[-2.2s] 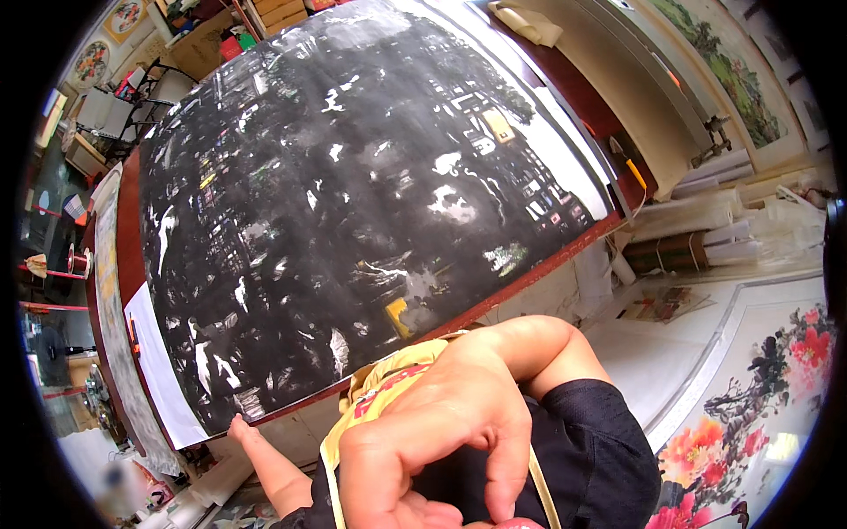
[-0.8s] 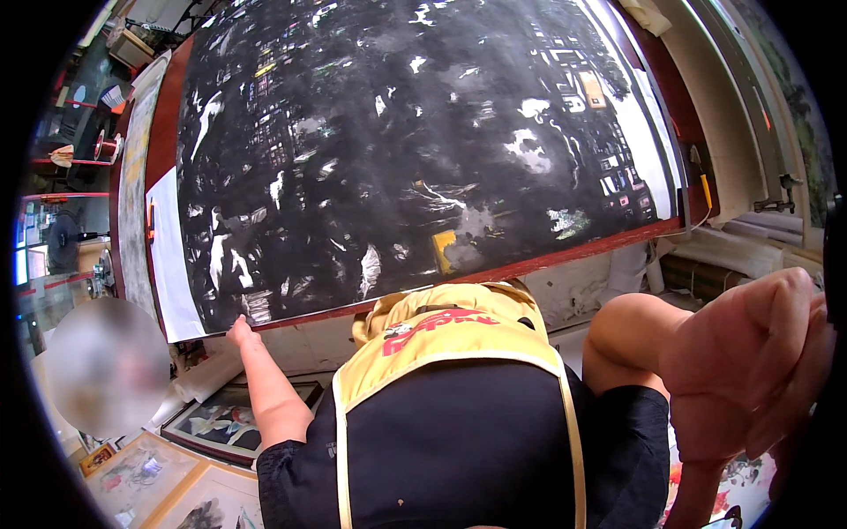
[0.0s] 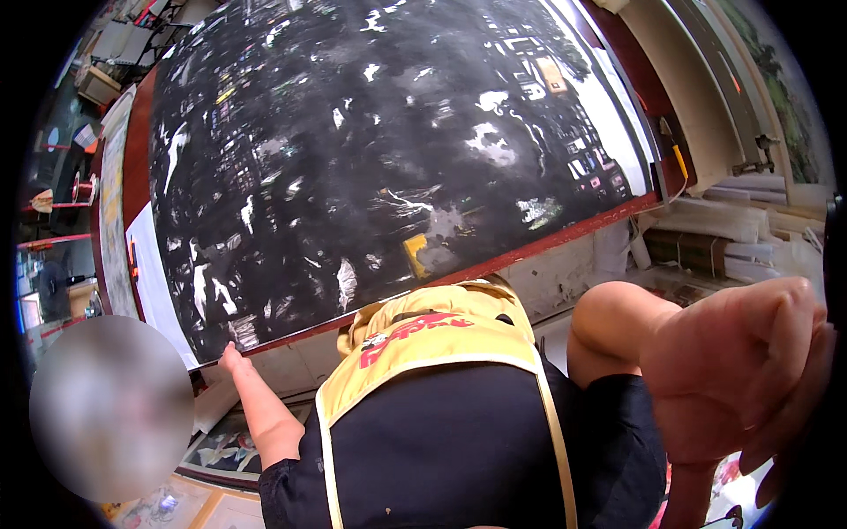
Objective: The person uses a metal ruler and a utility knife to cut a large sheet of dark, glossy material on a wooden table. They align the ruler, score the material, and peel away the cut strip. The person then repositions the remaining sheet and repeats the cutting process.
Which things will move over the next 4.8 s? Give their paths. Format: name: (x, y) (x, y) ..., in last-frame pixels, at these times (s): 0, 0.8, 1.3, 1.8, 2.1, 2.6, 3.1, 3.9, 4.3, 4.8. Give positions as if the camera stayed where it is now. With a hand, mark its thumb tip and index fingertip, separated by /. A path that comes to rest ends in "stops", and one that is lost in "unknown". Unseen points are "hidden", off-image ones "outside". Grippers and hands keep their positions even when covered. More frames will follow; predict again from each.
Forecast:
large black ink painting: (360, 143) (316, 123) (319, 140) (316, 138) (317, 125) (352, 101) (390, 107) (398, 121) (356, 141) (323, 142)
rippled white paper sheet: hidden hidden hidden hidden hidden hidden (643, 188) (643, 188) (432, 291) (411, 307)
left hand: (230, 339)/(228, 341) (236, 340)/(227, 357) (261, 325)/(265, 331) (272, 320)/(275, 323) (271, 323)/(272, 326) (265, 327)/(263, 326) (249, 317)/(250, 314) (247, 305)/(250, 301) (257, 309)/(258, 309) (268, 301)/(271, 304)

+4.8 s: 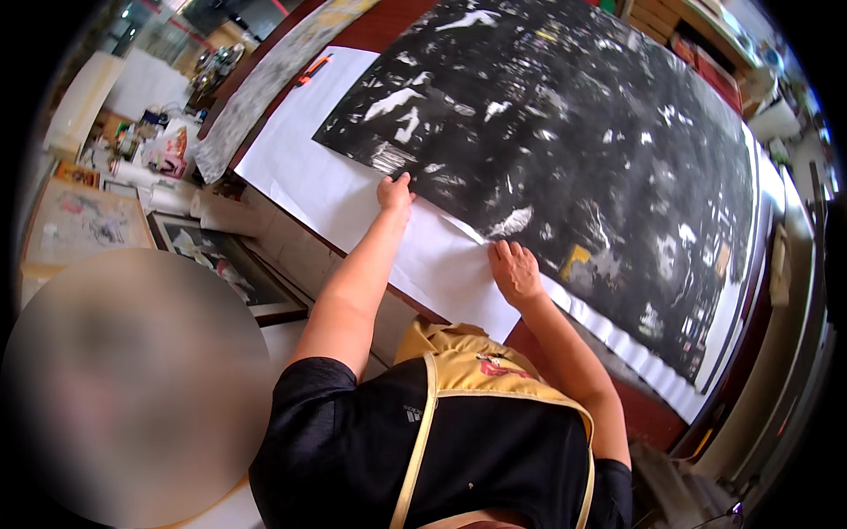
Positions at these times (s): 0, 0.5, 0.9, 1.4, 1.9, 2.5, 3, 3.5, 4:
large black ink painting: (569, 139) (568, 132) (575, 146) (606, 163) (615, 167) (610, 154) (586, 146) (558, 143) (557, 131)
rippled white paper sheet: (543, 284) (517, 273) (525, 296) (505, 292) stops
left hand: (405, 173)/(403, 177) (406, 172)/(404, 177) (393, 172)/(388, 178) (380, 164)/(379, 165) (380, 166)/(379, 166) (386, 160)/(384, 164) (396, 160)/(393, 166) (410, 172)/(405, 179) (415, 175)/(393, 179)
right hand: (496, 264)/(493, 254) (494, 294)/(484, 282) (490, 291)/(493, 284) (645, 331)/(644, 348) (646, 332)/(646, 338) (642, 324)/(646, 338) (650, 325)/(649, 336) (654, 332)/(647, 341) (654, 333)/(648, 342)

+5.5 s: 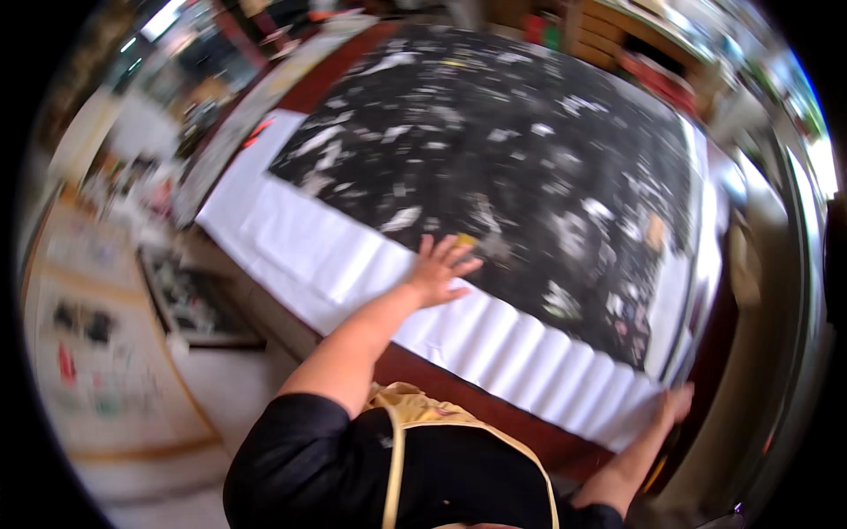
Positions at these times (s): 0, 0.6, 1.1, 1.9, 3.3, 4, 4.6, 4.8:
long metal ruler: (708, 284) (702, 153) (440, 202) (510, 259) (510, 259) (510, 259) (509, 257) (507, 266)
right hand: (677, 389)/(681, 392) (706, 328)/(719, 334) (553, 273)/(569, 263) (573, 346)/(607, 327) (680, 395)/(689, 402) (682, 395)/(684, 404) (585, 316)/(603, 293) (586, 328)/(597, 307)

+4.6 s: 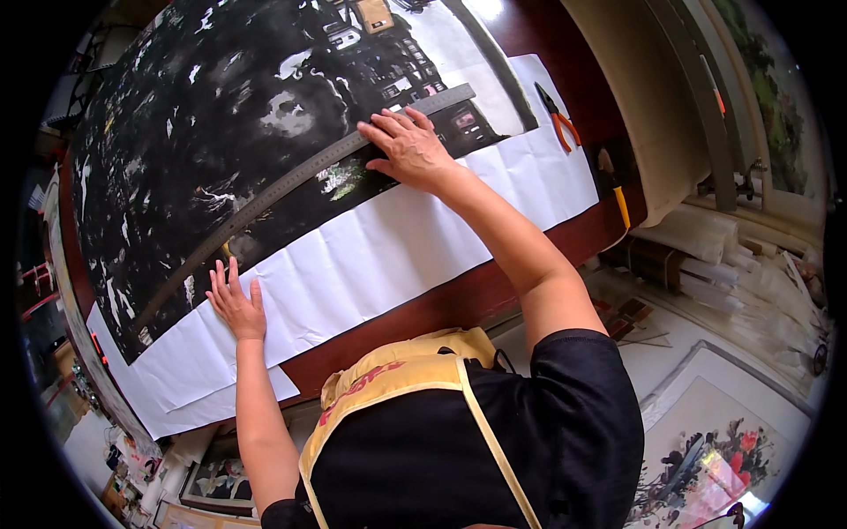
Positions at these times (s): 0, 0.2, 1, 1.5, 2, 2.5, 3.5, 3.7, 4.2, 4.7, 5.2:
long metal ruler: (281, 186) (287, 194) (264, 216) (247, 217) (196, 267) stops
narrow black painting strip with yellow building and grey back: (66, 317) (66, 317) (66, 317) (66, 317) (66, 317) (66, 317) (66, 317) (66, 317) (104, 362) (98, 343) (91, 370)
left hand: (253, 280)/(232, 259) (253, 279)/(227, 260) (247, 254)/(224, 244) (248, 265)/(214, 258) (252, 421)/(234, 416) outside outside outside/(155, 525) (160, 443)/(159, 445) (154, 438)/(157, 434) (135, 455)/(130, 449)
right hand: (375, 159)/(367, 123) (390, 166)/(376, 141) (419, 160)/(404, 138) (418, 158)/(409, 126) (282, 326)/(264, 323) (225, 445)/(218, 454) (160, 429)/(158, 433) (159, 437)/(156, 439) (159, 438)/(156, 438) (160, 435)/(158, 434) (159, 431)/(158, 429)

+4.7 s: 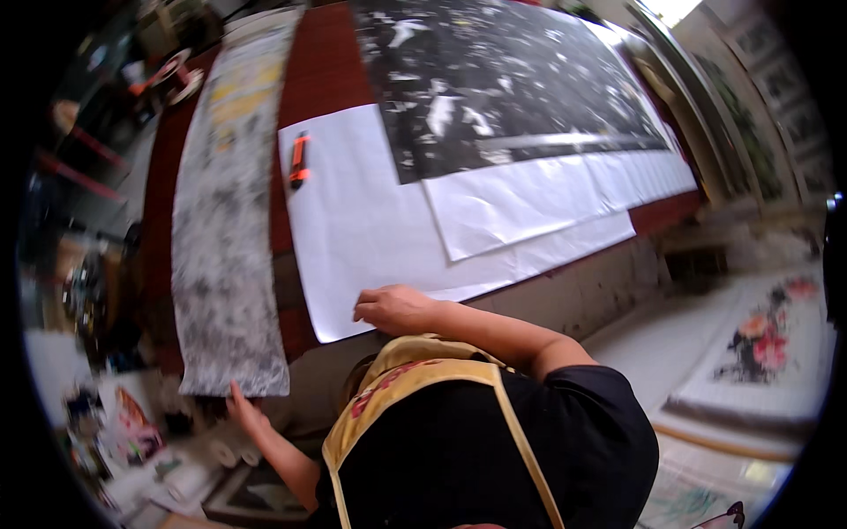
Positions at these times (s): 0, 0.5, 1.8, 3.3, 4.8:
narrow black painting strip with yellow building and grey back: (228, 192) (221, 192) (217, 183) (218, 201) (342, 102)
left hand: (231, 383)/(232, 382) (196, 384)/(181, 373) (207, 288)/(199, 263) (254, 373)/(270, 295) (353, 311)/(327, 281)
right hand: (370, 319)/(361, 320) (371, 312)/(364, 311) (195, 311)/(167, 238) (214, 246)/(212, 219) (520, 15)/outside

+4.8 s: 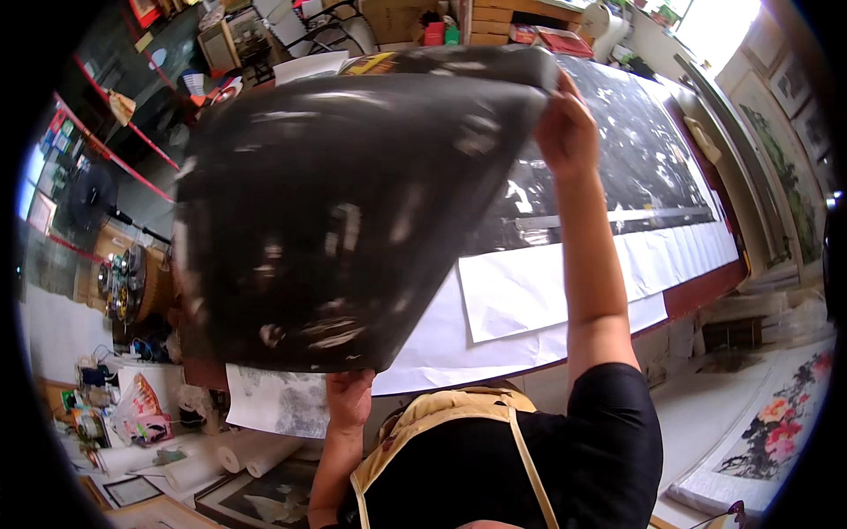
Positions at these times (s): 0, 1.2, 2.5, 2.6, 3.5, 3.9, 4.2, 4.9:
narrow black painting strip with yellow building and grey back: (384, 172) (551, 221) (585, 274) (591, 274) (644, 269) stops
left hand: (372, 375)/(352, 345) (277, 357)/(254, 323) (372, 311)/(358, 296) (373, 313)/(353, 296) (638, 304)/(632, 282) (633, 314)/(625, 293) stops
right hand: (556, 97)/(542, 62) (695, 132)/(698, 116) (663, 305)/(662, 312) (672, 308)/(672, 317) (737, 252)/(737, 253) (735, 237)/(718, 245) (734, 236)/(722, 230) (720, 243)/(722, 243)

